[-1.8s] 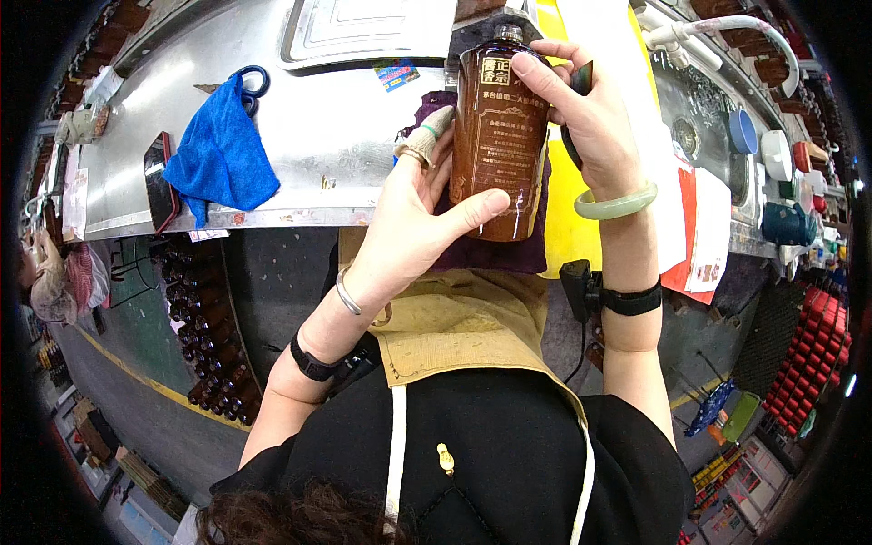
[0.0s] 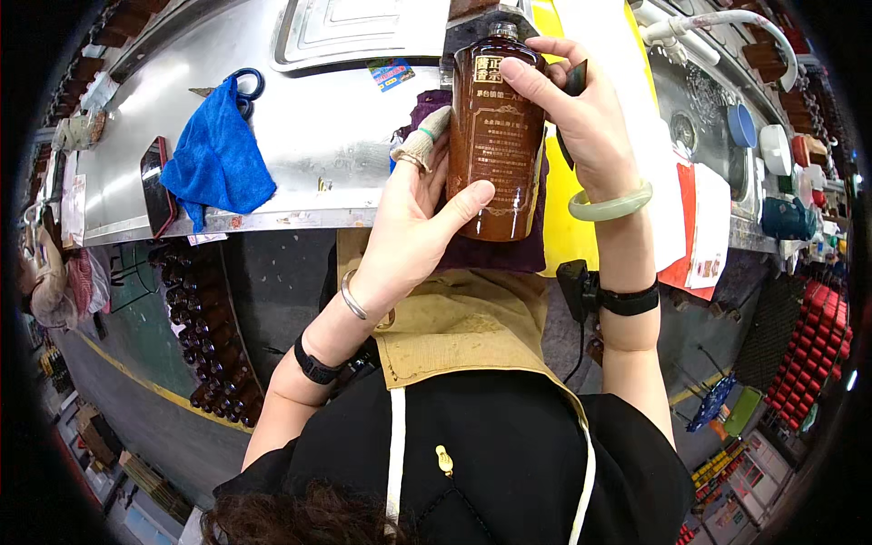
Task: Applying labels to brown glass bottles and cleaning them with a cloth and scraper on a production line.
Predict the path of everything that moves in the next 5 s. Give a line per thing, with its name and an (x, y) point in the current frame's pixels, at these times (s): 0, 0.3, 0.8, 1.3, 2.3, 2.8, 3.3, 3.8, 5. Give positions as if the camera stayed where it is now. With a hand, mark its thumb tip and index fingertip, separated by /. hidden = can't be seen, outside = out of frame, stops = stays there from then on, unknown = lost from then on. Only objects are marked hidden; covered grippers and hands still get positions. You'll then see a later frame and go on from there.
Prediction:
dark green scraper card: (574, 89) (575, 82) (594, 38) (510, 117) (456, 96) (548, 103) (556, 178) (596, 139) (515, 60)
left hand: (492, 189)/(453, 112) (496, 186)/(450, 106) (503, 200)/(444, 110) (463, 192)/(419, 105) (469, 256)/(402, 143) (477, 217)/(437, 124) (452, 212)/(489, 175) (478, 219)/(523, 203) (469, 211)/(432, 123)
right hand: (501, 67)/(523, 48) (505, 62)/(523, 44) (593, 47)/(591, 8) (536, 161)/(507, 140) (469, 120)/(469, 103) (543, 133)/(539, 111) (540, 180)/(570, 149) (598, 133)/(610, 109) (542, 90)/(522, 74)

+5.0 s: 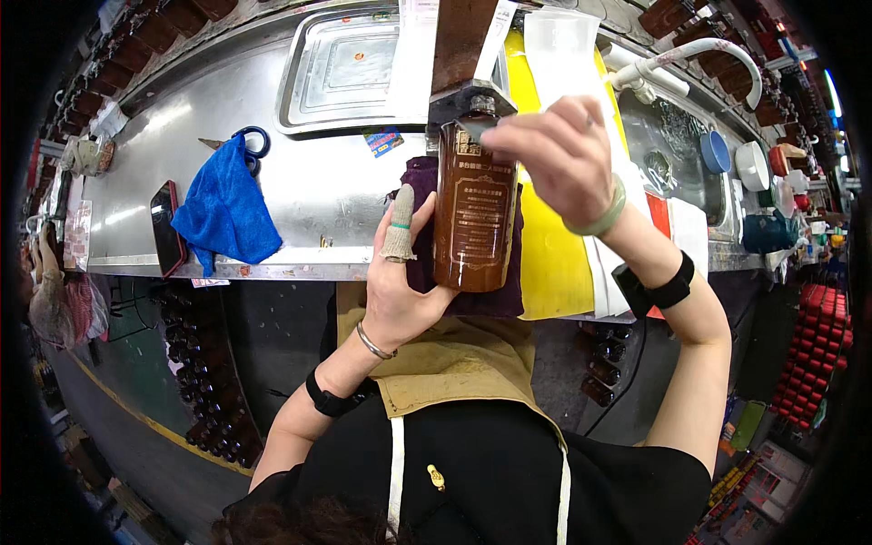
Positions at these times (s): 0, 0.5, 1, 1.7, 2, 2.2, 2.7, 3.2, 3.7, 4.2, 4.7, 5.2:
dark green scraper card: (488, 139) (495, 141) (488, 225) (531, 165) (445, 275) (454, 249) (478, 184) (492, 202) (484, 266) (472, 242) (501, 247) (505, 303)
left hand: (456, 271)/(420, 194) (454, 271)/(427, 198) (460, 268)/(437, 202) (453, 279)/(480, 255) (466, 273)/(405, 204) (480, 271)/(414, 199) (447, 273)/(433, 207) (444, 274)/(436, 214) (455, 271)/(436, 215) (454, 273)/(429, 199) (462, 269)/(431, 199) (451, 278)/(431, 216)
right hand: (513, 163)/(494, 152) (525, 150)/(506, 135) (514, 270)/(487, 248) (544, 178)/(530, 158) (464, 265)/(445, 251) (488, 116)/(474, 93) (507, 202)/(486, 197) (513, 227)/(490, 224) (511, 273)/(493, 261) (500, 266)/(476, 258) (508, 297)/(486, 281) (522, 317)/(517, 302)

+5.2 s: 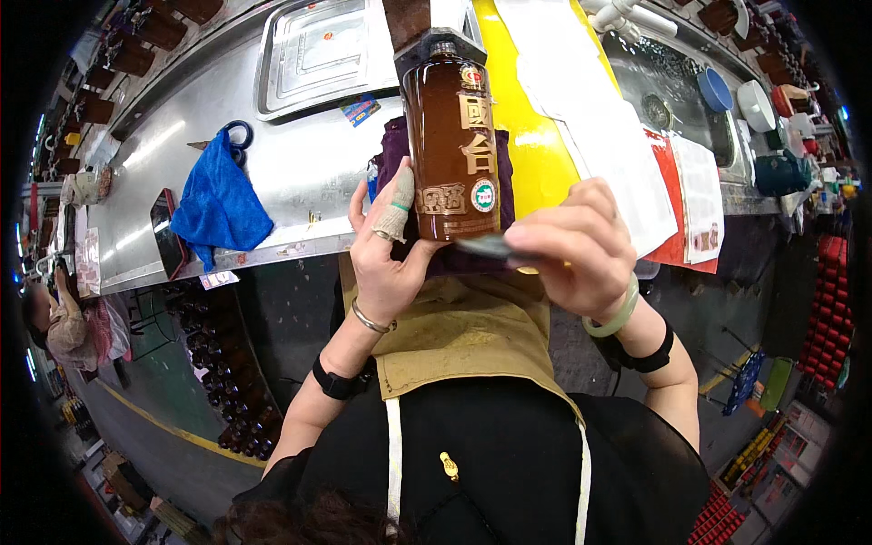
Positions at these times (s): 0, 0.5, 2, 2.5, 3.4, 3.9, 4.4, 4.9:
brown glass bottle: (452, 144) (456, 145) (454, 150) (455, 147) (457, 146) (530, 242) (674, 369) (599, 335)
dark green scraper card: (496, 249) (472, 252) (483, 122) (496, 77) (605, 236) (632, 117) (722, 389) hidden
left hand: (446, 236)/(414, 172) (440, 229)/(415, 164) (440, 198)/(406, 109) (326, 197)/(387, 131) (412, 99)/(425, 111) (552, 265)/(527, 188) (605, 318)/(642, 190) (289, 137)/(291, 108)
right hand: (518, 265)/(506, 245) (501, 271)/(469, 258) (495, 110)/(473, 72) (525, 93)/(498, 76) (582, 243)/(590, 212) (568, 109)/(581, 93) (704, 370)/(707, 368) (606, 341)/(605, 343)

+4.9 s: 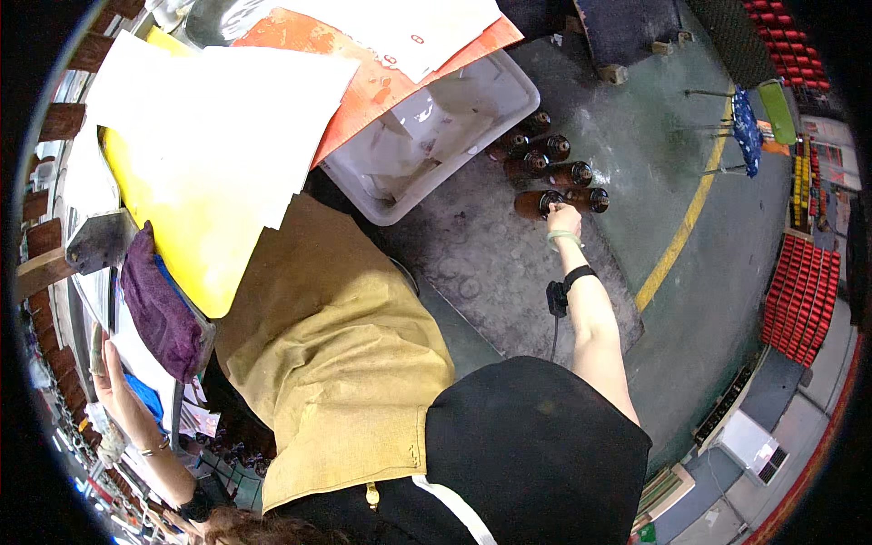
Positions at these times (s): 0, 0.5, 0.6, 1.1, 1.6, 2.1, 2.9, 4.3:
brown glass bottle: (538, 204) (548, 185) (548, 191) hidden hidden hidden hidden hidden
dark green scraper card: hidden hidden hidden hidden hidden (128, 262) (161, 282) (348, 148)
brown glass bottle: hidden hidden hidden hidden (63, 126) (56, 360) (117, 287) (121, 292)
left hand: (107, 349)/(100, 329) (146, 417)/(137, 408) (141, 409)/(131, 400) (50, 246)/(44, 253) unknown
right hand: (550, 204)/(553, 206) (561, 189)/(568, 187) (561, 194)/(567, 193) (509, 244)/(511, 247) (589, 109)/(599, 94) (139, 284)/(108, 258) (175, 326)/(121, 241) (347, 153)/(319, 151)

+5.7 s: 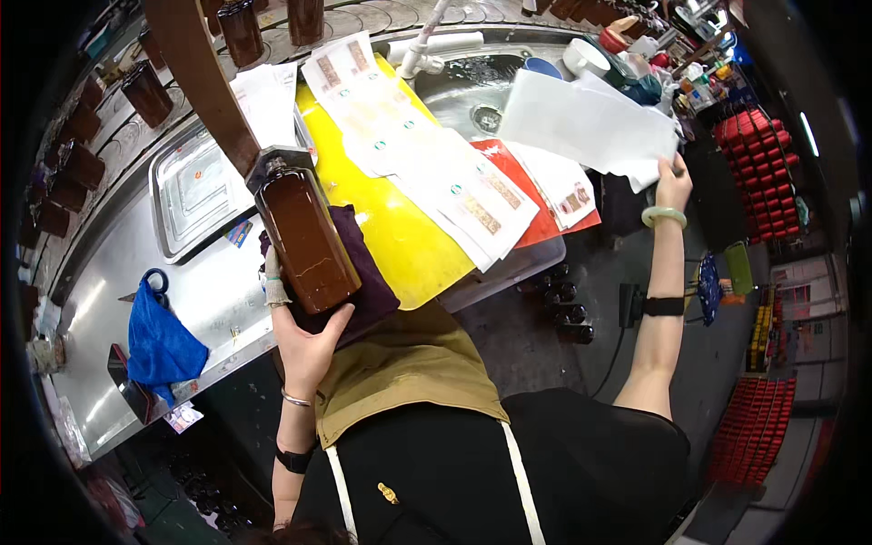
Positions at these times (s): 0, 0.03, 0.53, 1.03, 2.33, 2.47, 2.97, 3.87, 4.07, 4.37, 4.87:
dark green scraper card: hidden hidden hidden hidden hidden hidden hidden (457, 129) (444, 143) (443, 164) (450, 201)
white cover paper sheet: (589, 125) (612, 139) hidden hidden hidden hidden hidden hidden hidden hidden hidden
gold-lettered decal label: hidden hidden (564, 199) (563, 200) (463, 110) (463, 110) (463, 110) (401, 145) (383, 162) (376, 172) (380, 201)
left hand: (347, 308)/(277, 251) (346, 307)/(275, 251) (337, 298)/(270, 248) (337, 299)/(271, 250) (342, 303)/(281, 250) (340, 299)/(280, 246) (334, 306)/(274, 250) (339, 292)/(272, 241) (341, 289)/(277, 230) (341, 285)/(274, 228) (334, 276)/(279, 228)
right hand: (644, 143)/(650, 134) (665, 173)/(671, 164) (591, 226)/(580, 231) (575, 190)/(581, 194) (436, 64)/(437, 70) (432, 60)/(435, 68) (450, 89)/(449, 81) (417, 127)/(413, 120) (399, 142)/(393, 135) (392, 158)/(388, 150) (397, 188)/(395, 181)

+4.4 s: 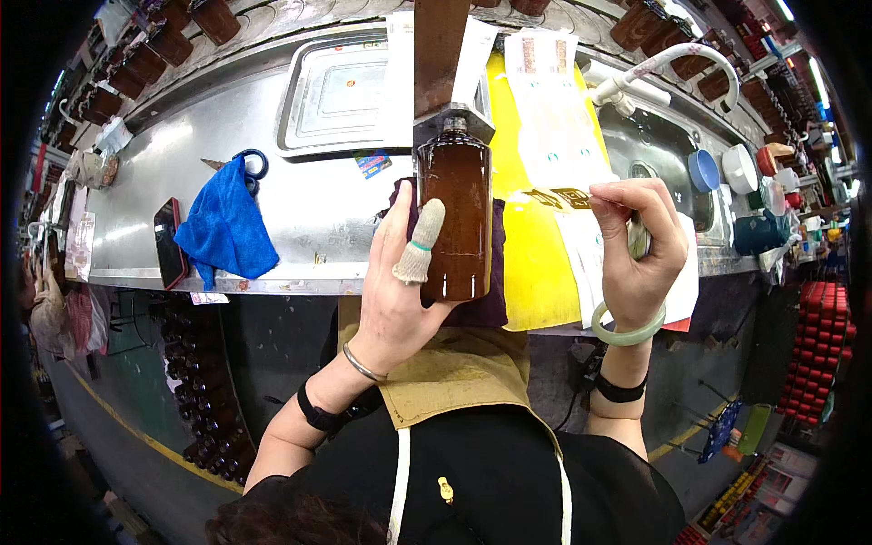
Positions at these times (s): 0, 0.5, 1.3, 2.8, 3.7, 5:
dark green scraper card: (636, 237) (626, 276) (516, 152) (519, 212) stops
gold-lettered decal label: (561, 199) (553, 229) (465, 201) (465, 212) stops
left hand: (459, 279)/(430, 194) (456, 266)/(431, 193) (464, 231)/(418, 171) (444, 196)/(425, 162) unknown
right hand: (591, 199)/(596, 192) (584, 232)/(590, 227) (477, 139)/(477, 121) (474, 192)/(489, 155) (465, 195)/(492, 154) (467, 194)/(492, 152)

